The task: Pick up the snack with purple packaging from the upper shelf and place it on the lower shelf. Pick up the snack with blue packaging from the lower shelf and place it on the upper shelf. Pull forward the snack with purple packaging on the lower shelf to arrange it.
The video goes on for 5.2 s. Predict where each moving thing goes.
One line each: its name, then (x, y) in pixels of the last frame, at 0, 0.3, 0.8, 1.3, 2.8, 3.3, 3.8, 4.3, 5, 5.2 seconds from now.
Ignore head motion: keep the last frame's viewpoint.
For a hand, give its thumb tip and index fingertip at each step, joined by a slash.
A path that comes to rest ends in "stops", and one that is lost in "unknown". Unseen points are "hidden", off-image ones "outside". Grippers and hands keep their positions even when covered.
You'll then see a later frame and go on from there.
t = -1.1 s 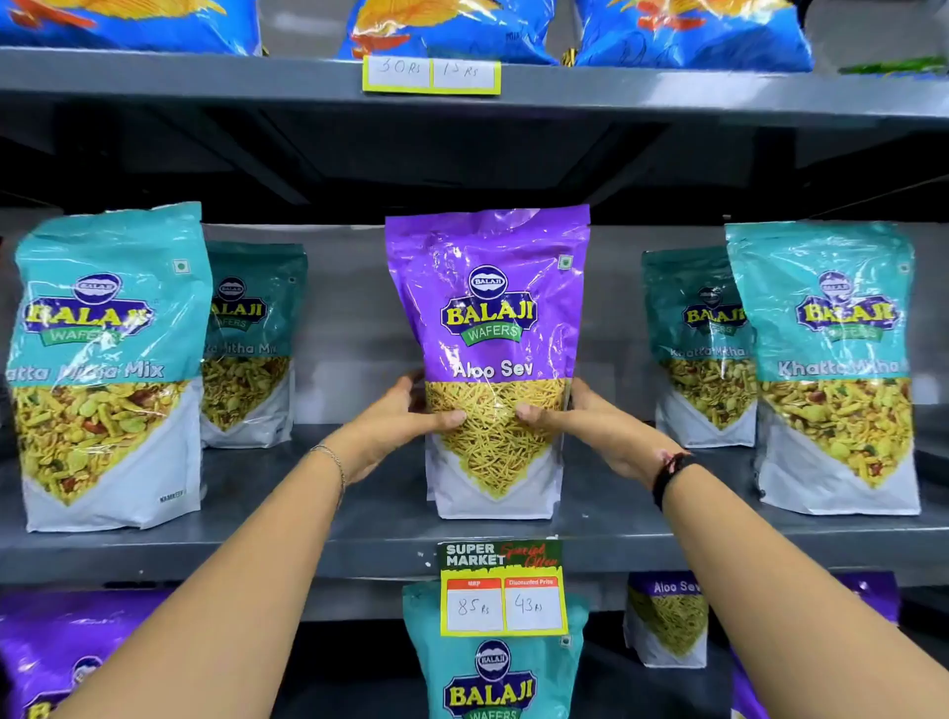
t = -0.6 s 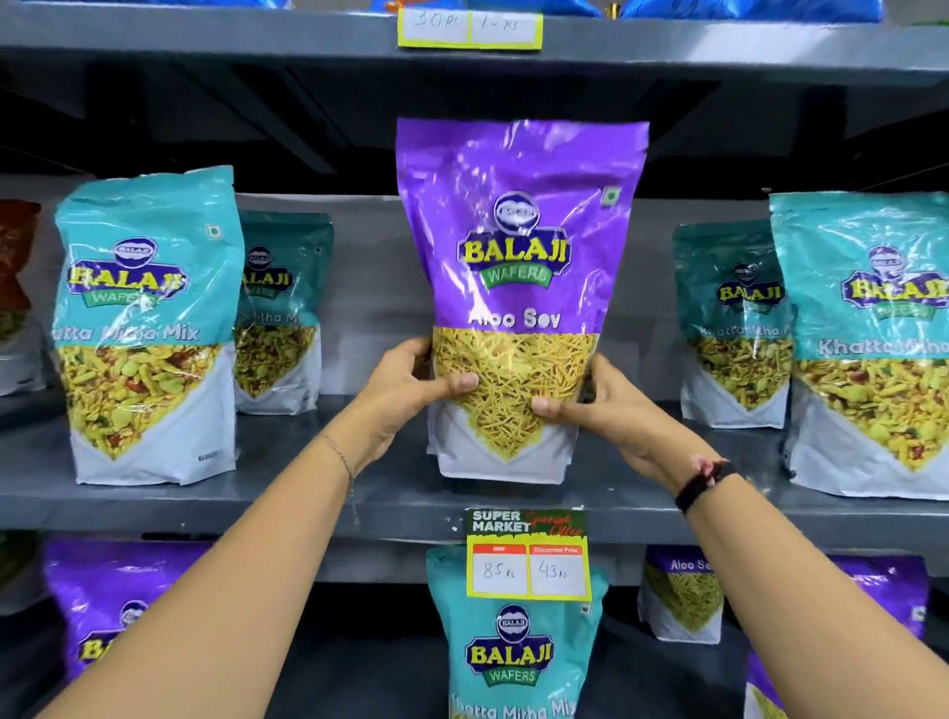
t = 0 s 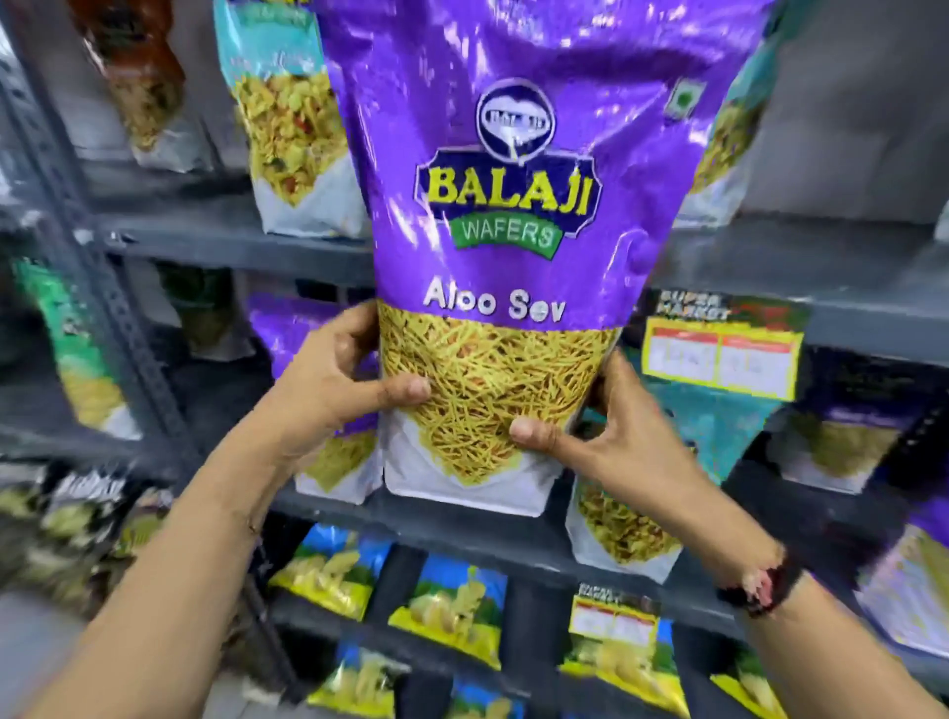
purple Balaji Aloo Sev pouch: (501, 252) (468, 377) (480, 403) (502, 406) (502, 406) (502, 406) (502, 406) (502, 406) (479, 411) (480, 409)
teal Balaji Khatta Mitha Mix pouch: (679, 445) (679, 445) (679, 445) (679, 445) (771, 347) outside (779, 19) (800, 19) stops
left hand: (429, 400)/(434, 331) (439, 501)/(427, 443) (457, 478)/(452, 442) (460, 462)/(429, 420) (658, 498)/(642, 414) (778, 172)/(742, 113) (702, 155)/(668, 111) (638, 198)/(611, 131) (472, 500)/(442, 450) (462, 500)/(449, 454)
right hand: (510, 431)/(541, 346) (479, 506)/(509, 437) (489, 490)/(516, 447) (523, 499)/(552, 436) (728, 524)/(787, 457) (933, 168)/outside (777, 155)/(790, 124) (728, 246)/(789, 159) (508, 497)/(527, 445) (505, 494)/(519, 459)

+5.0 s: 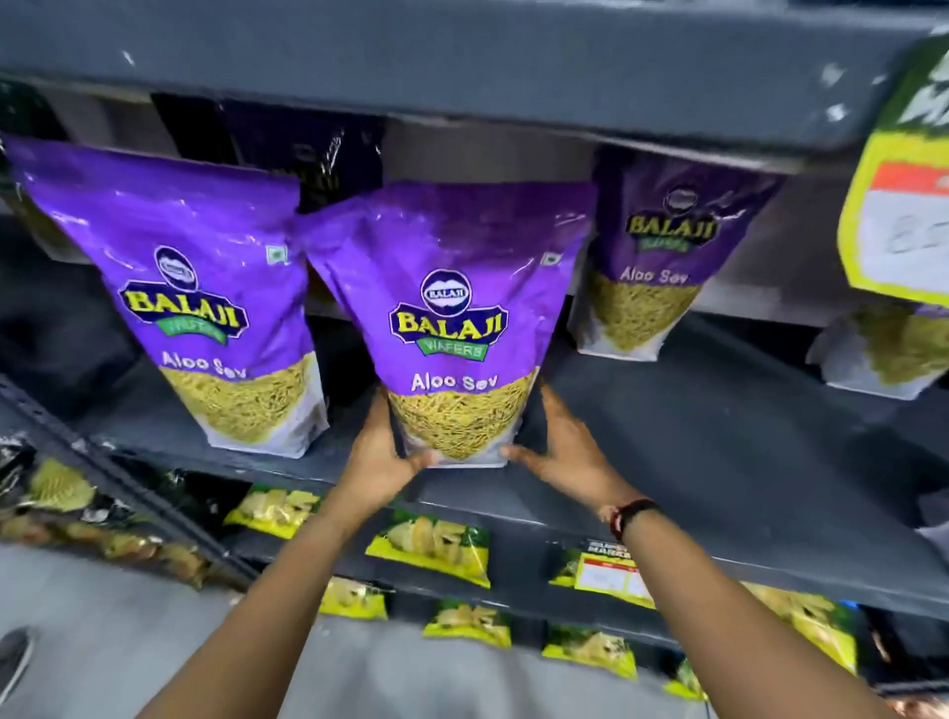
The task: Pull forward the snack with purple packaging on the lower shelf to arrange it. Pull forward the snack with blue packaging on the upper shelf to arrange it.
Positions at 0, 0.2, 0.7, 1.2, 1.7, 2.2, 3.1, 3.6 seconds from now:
purple Balaji Aloo Sev pouch: (451, 328) (453, 324) (607, 365) (664, 385) (671, 384) (759, 429) stops
left hand: (448, 452)/(404, 383) (435, 449)/(414, 388) (556, 476)/(543, 424) (612, 496)/(595, 437) (616, 496)/(602, 437) (671, 308)/(674, 221) outside outside
right hand: (498, 446)/(520, 371) (492, 439)/(509, 389) (626, 491)/(646, 437) (682, 510)/(702, 455) (688, 513)/(710, 451) unknown

